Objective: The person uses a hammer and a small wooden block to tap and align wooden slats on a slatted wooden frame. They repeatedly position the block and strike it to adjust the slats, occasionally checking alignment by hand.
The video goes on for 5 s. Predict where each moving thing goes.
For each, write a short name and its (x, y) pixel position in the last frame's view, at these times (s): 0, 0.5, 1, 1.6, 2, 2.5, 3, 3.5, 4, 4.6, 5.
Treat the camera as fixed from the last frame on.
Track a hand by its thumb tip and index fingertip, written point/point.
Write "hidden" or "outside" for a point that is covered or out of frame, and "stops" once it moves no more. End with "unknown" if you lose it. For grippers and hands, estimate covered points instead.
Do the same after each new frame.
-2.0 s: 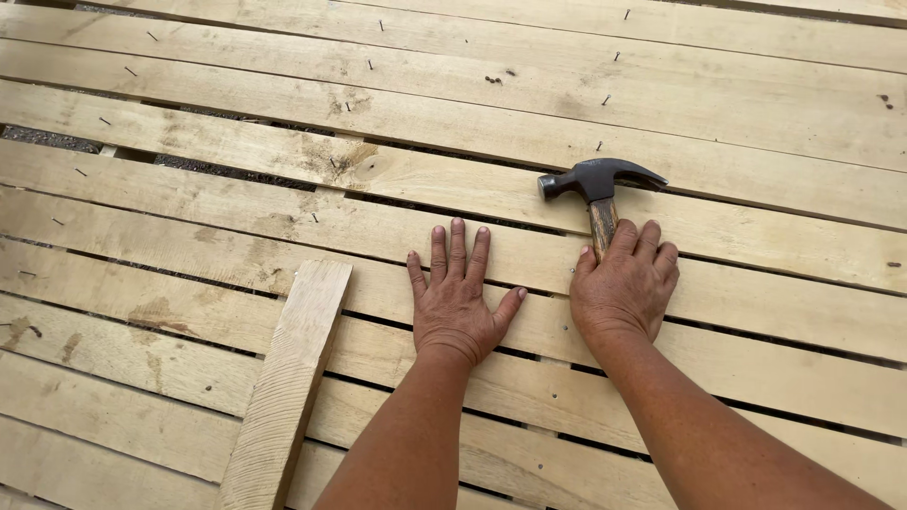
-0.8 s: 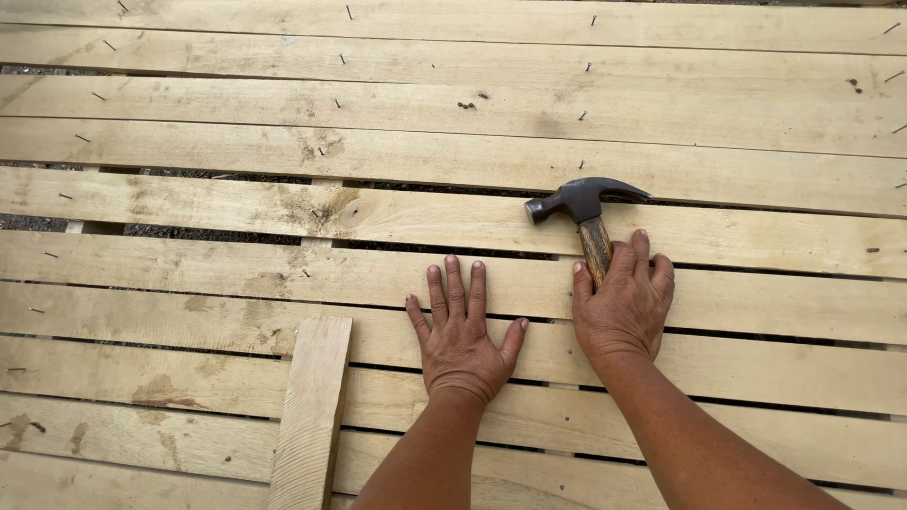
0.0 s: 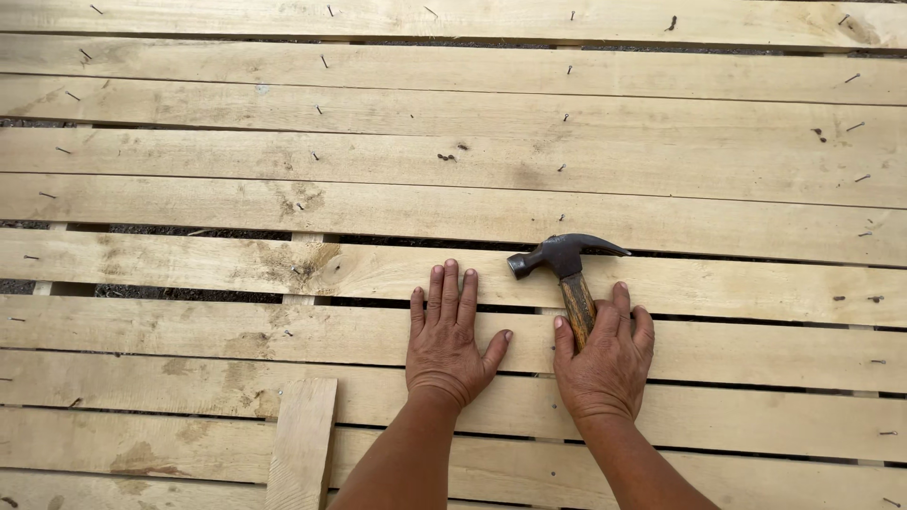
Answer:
claw hammer with wooden handle: (578, 305) (575, 303) (576, 311) (580, 309) (575, 296) (620, 281) (627, 269) (626, 266) (616, 270) (607, 277) (620, 312)
left hand: (504, 334)/(466, 275) (499, 330)/(465, 273) (501, 337)/(466, 280) (508, 337)/(474, 280) (502, 310)/(465, 255) (486, 312)/(450, 258) (482, 301)/(449, 259) (469, 241)/(452, 198) (459, 264)/(468, 209) (461, 302)/(461, 236) (457, 312)/(457, 248)
right hand: (558, 322)/(599, 304) (557, 323)/(593, 304) (558, 338)/(596, 317) (564, 330)/(601, 314) (552, 311)/(591, 292) (580, 293)/(614, 282) (586, 276)/(621, 278) (590, 287)/(623, 285) (593, 290)/(622, 281) (576, 292)/(609, 249) (496, 294)/(511, 241)

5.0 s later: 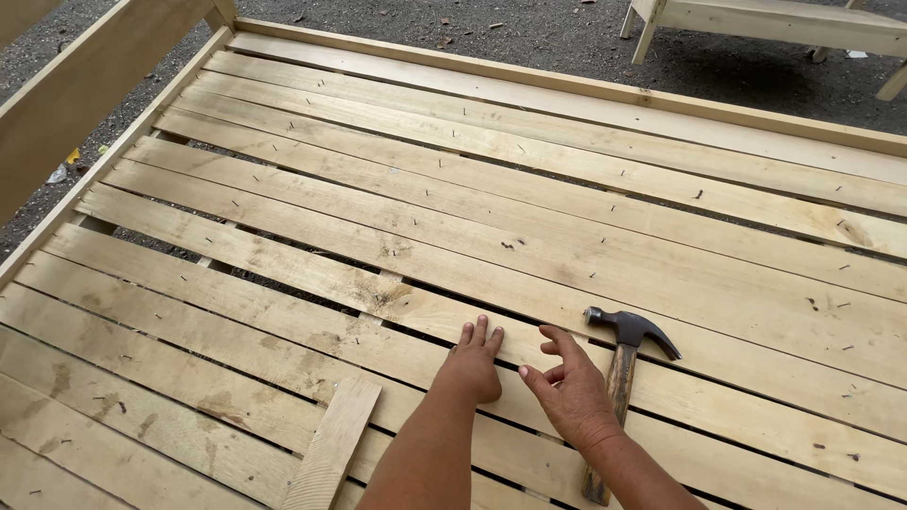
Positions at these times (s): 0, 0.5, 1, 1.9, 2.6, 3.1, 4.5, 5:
claw hammer with wooden handle: (621, 380) (621, 380) (621, 380) (621, 380) (621, 380) (621, 380) (595, 205) (543, 207)
small wooden block: (332, 445) (319, 439) (388, 361) (553, 271) (526, 236) (546, 205) (511, 205) (509, 216)
left hand: (482, 381)/(496, 326) (397, 414)/(364, 351) (478, 334)/(451, 283) (440, 282)/(417, 267) (501, 253)/(513, 235) (566, 224)/(558, 186) (482, 158)/(491, 162) (466, 162)/(481, 160)
right hand: (521, 370)/(544, 329) (464, 357)/(481, 324) (495, 349)/(509, 320) (583, 274)/(601, 260) (523, 257)/(530, 229) (535, 244)/(539, 226) (549, 259)/(567, 263) (531, 273)/(552, 275)

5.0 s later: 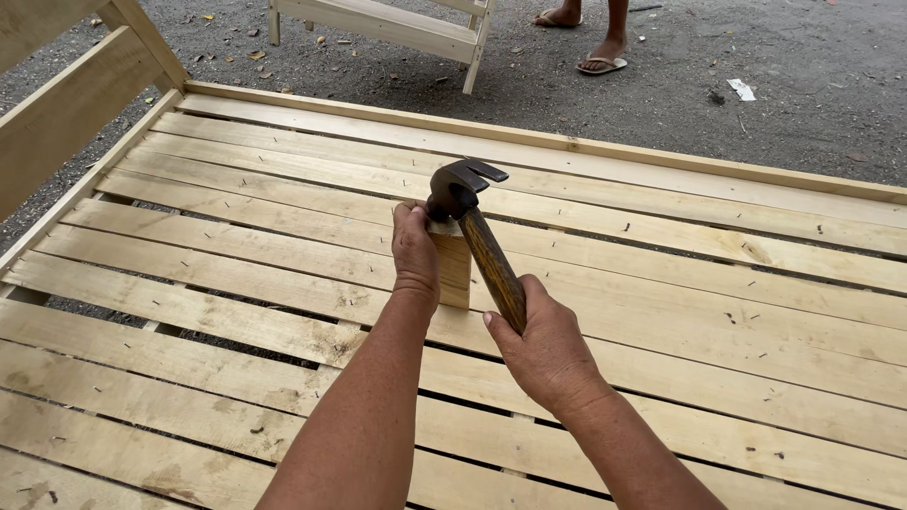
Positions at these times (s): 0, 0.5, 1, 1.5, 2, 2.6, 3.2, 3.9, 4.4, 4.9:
claw hammer with wooden handle: (485, 252) (471, 260) (473, 268) (495, 268) (492, 258) (510, 265) (576, 338) (391, 320) (424, 318) (556, 376)
small wooden block: (452, 265) (451, 271) (450, 274) (467, 268) (458, 270) (468, 271) (471, 273) (509, 251) (514, 287) (506, 275)
long pale wooden slat: (482, 333) (482, 333) (482, 333) (485, 336) (494, 338) (543, 351) stops
left hand: (417, 210)/(430, 207) (397, 207)/(421, 208) (391, 206)/(426, 202) (418, 201)/(443, 200) (408, 207)/(428, 206) (417, 209)/(440, 213) (474, 218)/(472, 239) (535, 253)/(503, 238) (543, 273)/(520, 246) (512, 273)/(514, 240)
right hand: (482, 312)/(503, 312) (480, 323)/(496, 322) (484, 322)/(497, 327) (500, 319)/(511, 325) (504, 319)/(518, 324) (512, 328)/(524, 331) (556, 388)/(570, 388) (408, 372)/(438, 351) (457, 397)/(475, 385) (531, 398)/(533, 411)

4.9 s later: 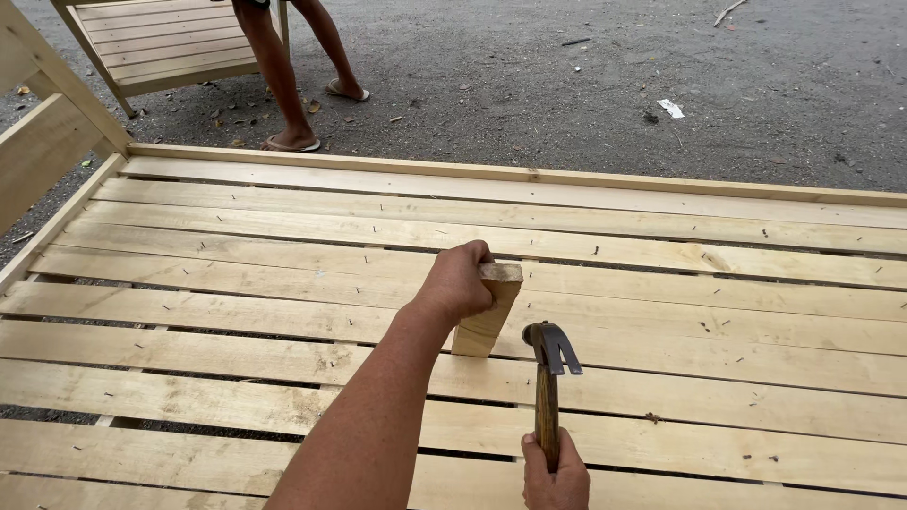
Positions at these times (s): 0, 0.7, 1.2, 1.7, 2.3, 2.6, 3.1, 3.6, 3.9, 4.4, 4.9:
claw hammer with wooden handle: (547, 405) (483, 317) (485, 316) (519, 324) (533, 312) (593, 352) (570, 421) (571, 414) (537, 355) (519, 374) (581, 404)
small wooden block: (486, 310) (452, 321) (461, 322) (471, 317) (475, 322) (475, 331) (475, 346) stops
long pale wooden slat: (522, 380) (522, 380) (563, 387) (590, 392) (527, 392) stops
left hand: (492, 308)/(490, 274) (462, 307)/(454, 281) (474, 308)/(462, 279) (480, 314)/(469, 288) (481, 326)/(472, 296) (485, 311)/(486, 307) (476, 317)/(489, 318) (471, 325)/(483, 322) stops
right hand: (526, 432)/(529, 445) (478, 361)/(491, 371) (486, 362)/(503, 381) (505, 360)/(517, 369) (524, 356)/(538, 375) (576, 376)/(584, 401) (565, 456)/(582, 475) (573, 461)/(582, 478) (512, 392)/(519, 396) (509, 418)/(517, 422) (569, 466)/(584, 454)

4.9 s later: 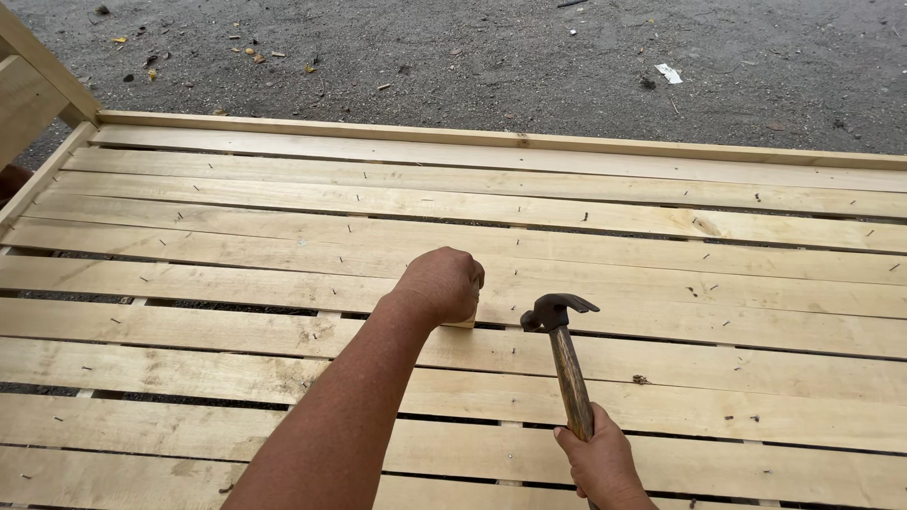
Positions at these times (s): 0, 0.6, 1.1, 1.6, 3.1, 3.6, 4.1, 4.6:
claw hammer with wooden handle: (570, 371) (557, 369) (554, 374) (560, 392) (550, 388) stops
small wooden block: (461, 320) (462, 320) (460, 317) (459, 315) hidden (476, 332) (498, 356) (496, 337)
left hand: (462, 293)/(475, 294) (462, 291)/(476, 292) (463, 288)/(476, 290) (460, 287)/(477, 289) (471, 303)/(476, 304) (484, 300)/(481, 292) (513, 336)/(501, 317) (494, 336)/(504, 312)
right hand: (557, 431)/(572, 419) (546, 425)/(560, 421) (553, 424)/(570, 434) (560, 446)/(577, 442) (555, 443)/(570, 445) (549, 435)/(564, 436) stops

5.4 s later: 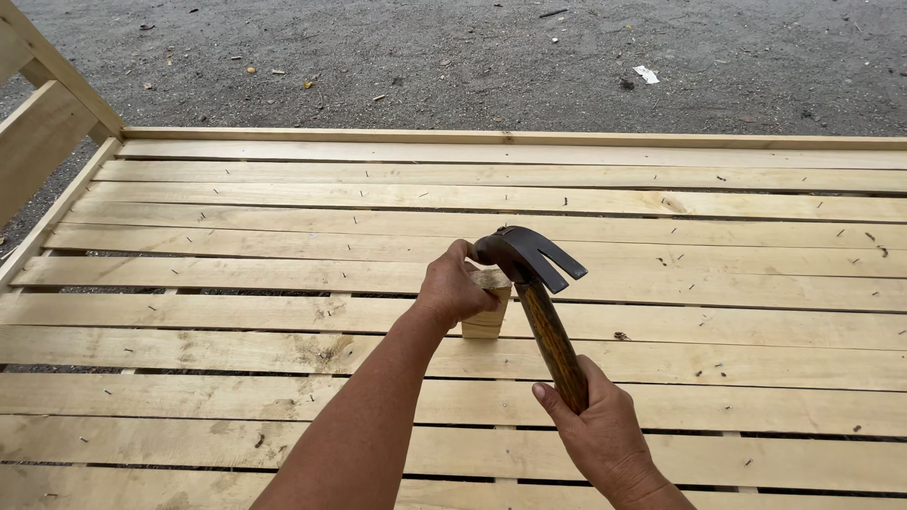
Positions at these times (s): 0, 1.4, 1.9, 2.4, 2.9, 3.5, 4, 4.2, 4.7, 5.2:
claw hammer with wooden handle: (547, 329) (583, 344) (565, 387) (565, 414) (566, 411) (558, 376) (565, 346) (566, 352) (564, 353) (590, 354)
small wooden block: (488, 306) (490, 332) (469, 317) (476, 326) (484, 350) (478, 349) (471, 341) (480, 342) (482, 343) (477, 327)
left hand: (499, 309)/(483, 265) (486, 309)/(487, 302) (478, 286)/(474, 270) (489, 298)/(484, 270) (494, 315)/(493, 291) (494, 321)/(484, 308) (477, 338)/(473, 299) (492, 343)/(488, 288) (498, 348)/(489, 265) (482, 323)/(493, 287)
right hand: (530, 378)/(552, 387) (575, 402)/(592, 408) (570, 445)/(588, 452) (567, 467)/(582, 461) (564, 463)/(579, 459) (546, 427)/(563, 419) (551, 408)/(569, 401) (549, 410)/(569, 391) (552, 413)/(571, 394) (575, 411)/(594, 399)

